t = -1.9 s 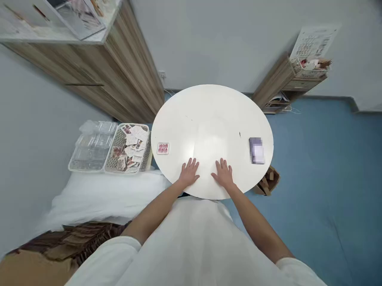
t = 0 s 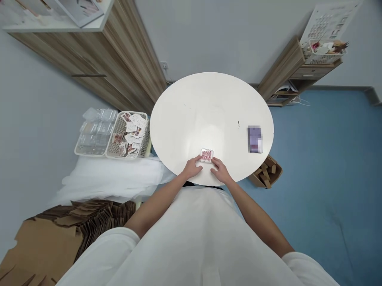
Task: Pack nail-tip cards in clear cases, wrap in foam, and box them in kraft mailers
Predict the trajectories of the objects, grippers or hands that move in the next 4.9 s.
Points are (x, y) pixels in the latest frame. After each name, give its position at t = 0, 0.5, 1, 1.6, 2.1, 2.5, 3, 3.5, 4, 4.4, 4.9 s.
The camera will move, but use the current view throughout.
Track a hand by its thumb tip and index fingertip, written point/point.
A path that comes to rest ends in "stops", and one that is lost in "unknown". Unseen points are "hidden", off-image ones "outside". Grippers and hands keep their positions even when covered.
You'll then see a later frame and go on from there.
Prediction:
clear case with red nail-tip card: (207, 155) (208, 155) (201, 162) (201, 162) (201, 162) (200, 163) (192, 177) (192, 167) (195, 162) hidden hidden
white foam wrap sheet: (208, 143) (208, 143) (208, 143) (206, 146) (208, 145) (208, 147) (204, 153) (203, 150) (204, 151) (203, 150) (202, 157)
left hand: (199, 167)/(202, 156) (201, 169)/(202, 157) (195, 177)/(197, 168) (190, 166)/(192, 166) (189, 164)/(195, 159) (196, 173)/(201, 167) (196, 180)/(198, 174) (197, 166)/(199, 162) (188, 162)/(187, 162) (196, 173)/(199, 161) (193, 176)/(197, 168)
right hand: (212, 170)/(210, 159) (212, 172)/(210, 161) (209, 170)/(207, 171) (218, 170)/(217, 171) (216, 167)/(216, 164) (210, 171)/(208, 168) (203, 181)/(203, 176) (205, 163)/(206, 160) (215, 159)/(216, 156) (203, 174)/(202, 165) (204, 178)/(203, 169)

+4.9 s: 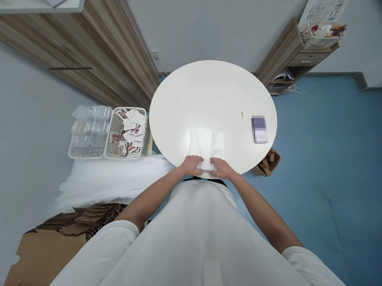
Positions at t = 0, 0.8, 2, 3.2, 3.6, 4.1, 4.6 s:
left hand: (201, 171)/(204, 162) (193, 153)/(190, 154) (206, 162)/(211, 149) (207, 172)/(211, 157) (206, 172)/(211, 157) (206, 169)/(210, 153) (202, 169)/(202, 154)
right hand: (212, 172)/(210, 163) (223, 155)/(223, 156) (221, 153)/(220, 145) (221, 155)/(228, 153) (217, 155)/(219, 152) (214, 157)/(210, 152) (210, 162)/(212, 149)

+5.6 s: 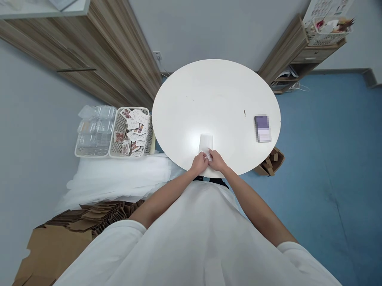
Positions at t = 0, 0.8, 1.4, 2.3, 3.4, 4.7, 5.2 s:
white foam wrap sheet: (206, 148) (206, 146) (205, 155) (206, 150) (175, 133) (166, 124) (166, 124)
left hand: (206, 160)/(207, 157) (204, 160)/(206, 152) (206, 172)/(205, 159) (201, 157)/(199, 152) (174, 146)/(169, 138) (170, 145)/(166, 136) (162, 180)/(159, 171)
right hand: (208, 161)/(207, 150) (207, 165)/(204, 150) (210, 167)/(206, 158) (211, 164)/(209, 154) (175, 146)/(180, 136) (180, 148)/(183, 139) (173, 172)/(171, 170)

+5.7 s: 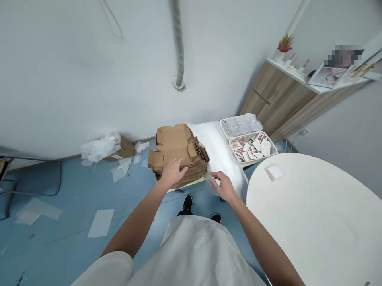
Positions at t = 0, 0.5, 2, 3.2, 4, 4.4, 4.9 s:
brown kraft mailer box: (173, 145) (174, 147) (179, 146) (300, 229) (298, 238) (295, 232) (294, 233)
left hand: (187, 167)/(185, 159) (177, 166)/(173, 157) (176, 169)/(178, 168) (262, 202)/(266, 194) (277, 210)/(281, 207) (273, 208)/(275, 203) (264, 236)/(281, 228)
right hand: (213, 180)/(210, 175) (188, 163)/(187, 152) (192, 151)/(197, 143) outside/(337, 275) outside/(305, 285) (304, 272)/(302, 270) (328, 266)/(334, 272)

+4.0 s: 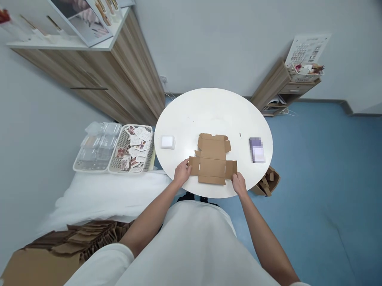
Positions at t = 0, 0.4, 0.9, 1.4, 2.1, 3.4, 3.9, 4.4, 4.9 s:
left hand: (190, 167)/(191, 160) (190, 166)/(189, 160) (205, 187)/(204, 169) (201, 179)/(205, 168) (203, 175)/(205, 157) (192, 175)/(188, 165) (193, 175)/(190, 166) (201, 175)/(196, 165) (194, 174)/(194, 171)
right hand: (235, 174)/(233, 177) (228, 172)/(228, 169) (229, 154)/(233, 149) (226, 148)/(224, 147) (227, 155)/(224, 155) (216, 175)/(214, 156) (214, 180)/(214, 157) (214, 187)/(211, 161) (215, 186)/(210, 162)

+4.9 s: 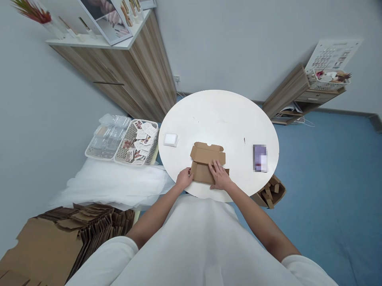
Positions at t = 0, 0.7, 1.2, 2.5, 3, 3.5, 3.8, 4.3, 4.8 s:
brown kraft mailer box: (207, 163) (206, 162) (206, 162) (207, 163) (207, 163) (210, 160) (216, 157) stops
left hand: (192, 174)/(192, 171) (200, 186)/(195, 161) (198, 185)/(196, 159) (203, 191)/(198, 162) (203, 190)/(197, 162) (202, 182)/(198, 167) (204, 176)/(203, 165) (204, 180)/(200, 165) (199, 180)/(194, 169)
right hand: (211, 189)/(209, 164) (212, 186)/(209, 162) (220, 176)/(229, 162) (222, 176)/(224, 175) (222, 170)/(221, 172) (222, 172)/(223, 166) (227, 171)/(228, 165) (229, 170)/(230, 164) (232, 170)/(236, 163)

